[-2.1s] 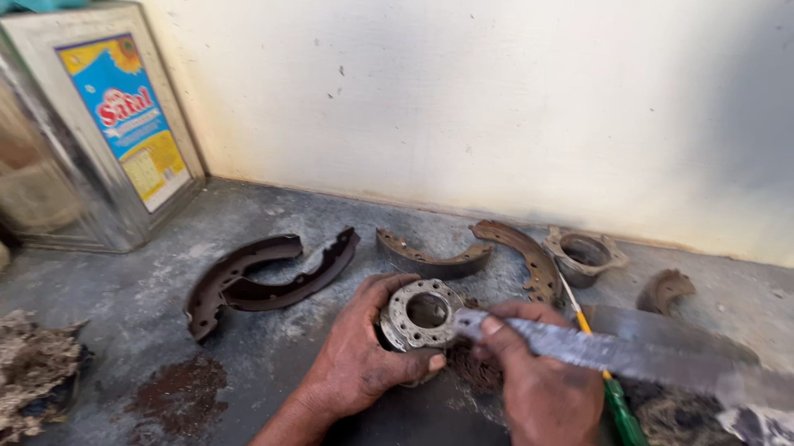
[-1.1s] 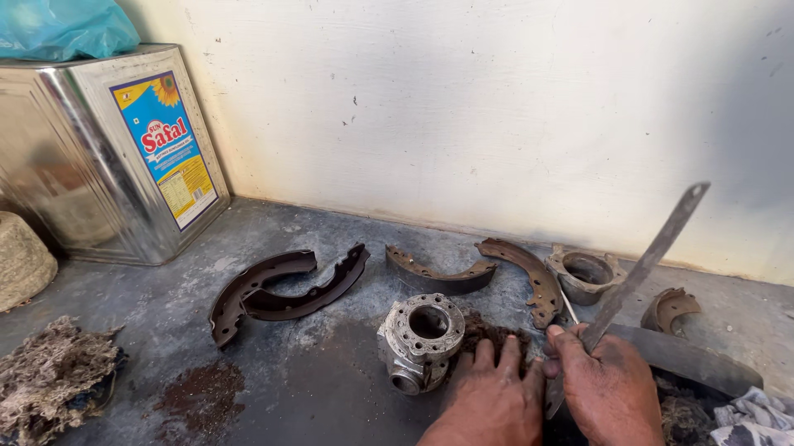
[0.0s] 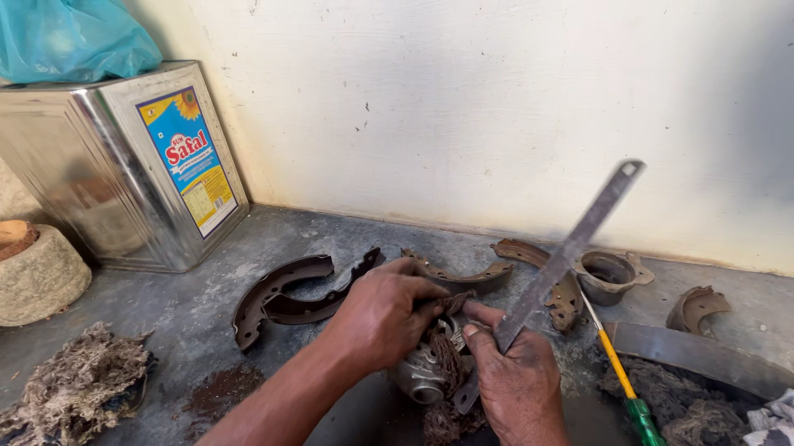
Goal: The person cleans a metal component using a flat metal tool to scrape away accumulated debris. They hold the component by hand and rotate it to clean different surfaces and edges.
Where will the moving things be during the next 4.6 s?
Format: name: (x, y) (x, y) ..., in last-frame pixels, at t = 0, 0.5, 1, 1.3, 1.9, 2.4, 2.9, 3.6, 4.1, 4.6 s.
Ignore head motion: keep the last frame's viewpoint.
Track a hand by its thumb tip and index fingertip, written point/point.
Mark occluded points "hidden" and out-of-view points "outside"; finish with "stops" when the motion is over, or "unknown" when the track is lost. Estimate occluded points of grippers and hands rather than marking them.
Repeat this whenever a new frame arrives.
silver cylindrical metal component with bolt holes: (431, 359) (447, 341) (434, 333) (411, 338) (411, 338) (411, 341) (402, 345) (412, 344) (398, 352) (415, 345)
long flat metal blade: (550, 279) (530, 269) (529, 266) (534, 285) (473, 321) stops
dark brown stringy rag: (447, 359) (434, 357) (432, 358) (444, 363) (507, 420) (462, 327) (409, 338) (504, 314) (404, 321) (472, 318)
left hand: (436, 313)/(439, 302) (455, 390)/(418, 303) (444, 391)/(428, 339) (463, 397)/(452, 389) (443, 414)/(389, 279) (454, 406)/(407, 304) (451, 401)/(411, 305) (446, 396)/(406, 308) (446, 403)/(421, 318) (448, 403)/(409, 307)
right hand: (472, 328)/(469, 313) (462, 321)/(454, 313) (456, 320)/(451, 315) (477, 329)/(478, 326) (507, 394)/(524, 368) (433, 290)/(437, 279) (429, 343)/(406, 324) (514, 296)/(493, 289) (428, 343)/(413, 331) (473, 292)/(447, 282)

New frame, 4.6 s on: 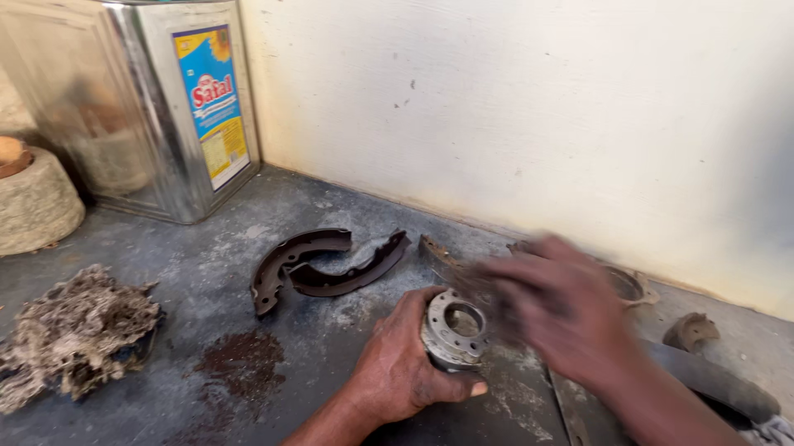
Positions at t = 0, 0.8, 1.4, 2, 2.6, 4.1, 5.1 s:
silver cylindrical metal component with bolt holes: (455, 331) (456, 326) (458, 337) (435, 325) (455, 328) stops
long flat metal blade: (555, 378) (555, 378) (555, 378) (555, 378) (555, 378) (660, 321) (631, 367)
dark brown stringy rag: (502, 310) (542, 355) (497, 343) (446, 274) (557, 382) (587, 292) (587, 292)
left hand: (478, 389)/(436, 291) (476, 381)/(437, 289) (483, 390)/(442, 294) (458, 369)/(431, 295) (472, 389)/(431, 289) (485, 373)/(444, 295) (481, 372)/(449, 293)
right hand: (512, 286)/(487, 272) (562, 352)/(527, 341) (512, 348)/(506, 324) (447, 318)/(447, 306) (585, 384)/(570, 371) (568, 326)/(565, 323) (536, 343)/(547, 340)

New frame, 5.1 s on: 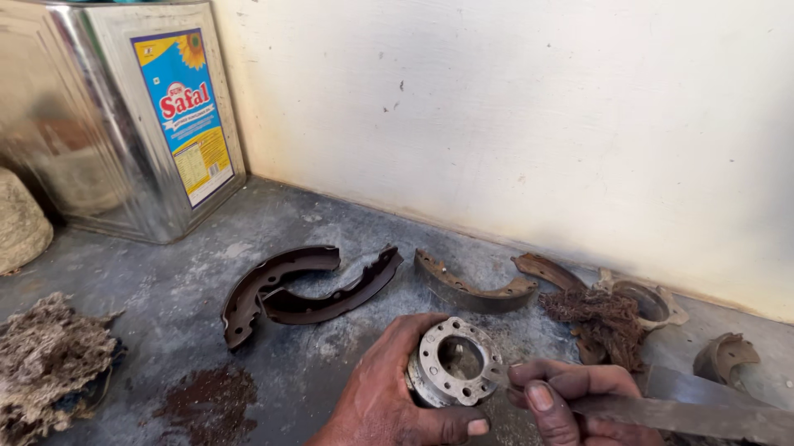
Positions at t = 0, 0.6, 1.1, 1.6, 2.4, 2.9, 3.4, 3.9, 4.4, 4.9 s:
long flat metal blade: (664, 414) (677, 404) (671, 380) (682, 359) (681, 356) (684, 399) (690, 405) (690, 372) (688, 349) (686, 350)
right hand: (547, 374)/(559, 370) (544, 368)/(554, 364) (539, 357)/(545, 357) (533, 355)/(542, 354) (538, 355)/(544, 354) (538, 365)/(548, 363) (534, 361)/(547, 361) (534, 352)/(543, 353) (541, 343)/(545, 346) (548, 349)/(552, 353)

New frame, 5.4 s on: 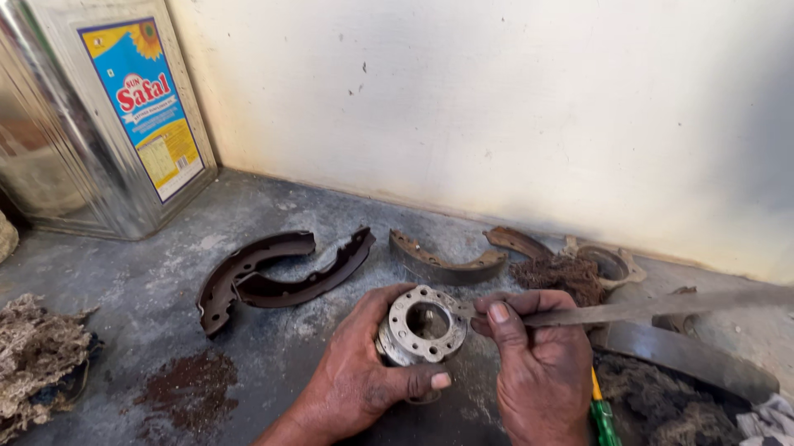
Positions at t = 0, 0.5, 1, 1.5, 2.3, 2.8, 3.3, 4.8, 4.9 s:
long flat metal blade: (633, 310) (609, 366) (568, 384) (585, 376) (585, 375) (600, 376) (598, 372) stops
right hand: (504, 312)/(513, 309) (508, 327)/(521, 302) (501, 349)/(510, 341) (523, 344)/(528, 340) (508, 338)/(509, 327) (520, 334)/(520, 318) (509, 333)/(508, 322) (502, 331)/(497, 320) (501, 331)/(498, 322)

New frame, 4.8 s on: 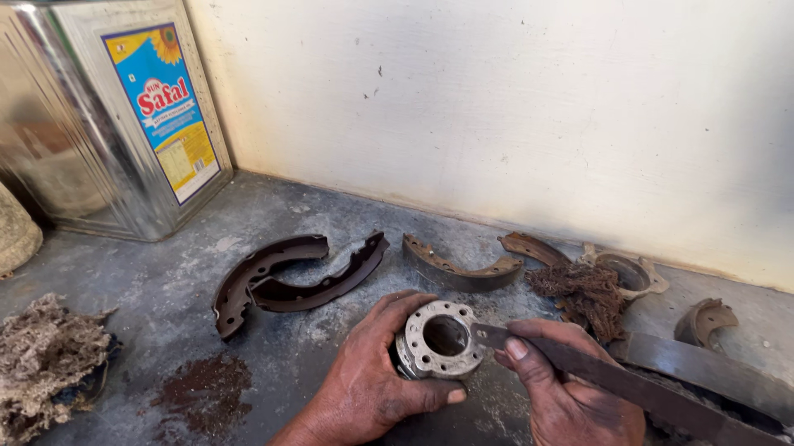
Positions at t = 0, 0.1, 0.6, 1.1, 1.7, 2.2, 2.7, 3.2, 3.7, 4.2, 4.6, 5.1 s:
silver cylindrical metal component with bolt holes: (440, 342) (439, 338) (442, 344) (442, 340) (445, 343) (442, 346) (441, 343) (442, 343) (439, 343) (438, 350) (432, 384) (445, 355)
long flat metal blade: (627, 385) (625, 383) (638, 384) (633, 361) (633, 361) (633, 367) (624, 371) (630, 374) (642, 372) (640, 384) (545, 401) (608, 406)
left hand: (461, 395)/(432, 301) (464, 394)/(433, 298) (462, 395)/(434, 299) (459, 397)/(437, 299) (460, 395)/(438, 297) (461, 400)/(439, 301) (460, 400)/(436, 301) (458, 400)/(433, 299) (455, 398)/(430, 300) (455, 397)/(429, 304) (423, 378)/(419, 327) (462, 393)/(431, 307)
right hand: (521, 341)/(516, 329) (520, 341)/(517, 331) (534, 334)/(530, 324) (528, 327)/(524, 323) (528, 324)/(525, 318) (523, 328)/(521, 318) (527, 342)/(522, 334) (534, 343)/(530, 335) (525, 327)/(522, 328) (538, 343)/(541, 333) (552, 389)/(546, 378) (579, 397)/(598, 386)

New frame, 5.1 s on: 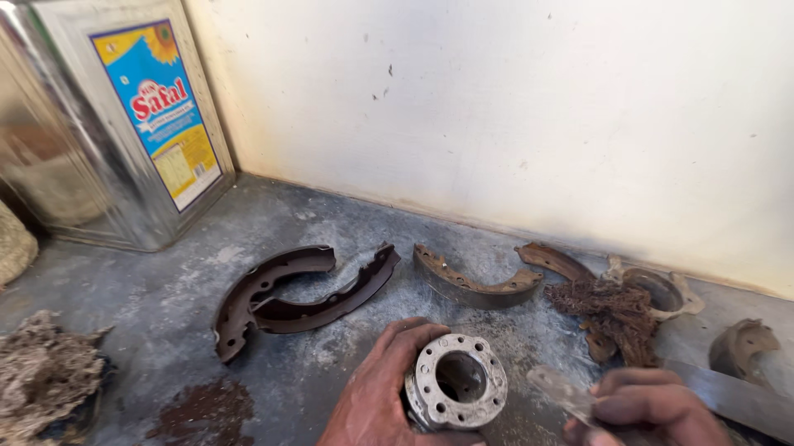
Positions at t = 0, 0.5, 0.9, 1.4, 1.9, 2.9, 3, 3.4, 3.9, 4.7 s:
long flat metal blade: (627, 436) (574, 431) (618, 430) (610, 425) (611, 425) (633, 427) (628, 432) (630, 419) (631, 433) (641, 441)
right hand: (595, 424)/(616, 413) (531, 415)/(553, 417) (538, 397)/(555, 400) (541, 400)/(553, 402) (531, 387)/(542, 389) (545, 385)/(556, 388) (541, 386)/(553, 390) (528, 378)/(533, 380) (541, 388)/(548, 387) (534, 391)/(546, 396)

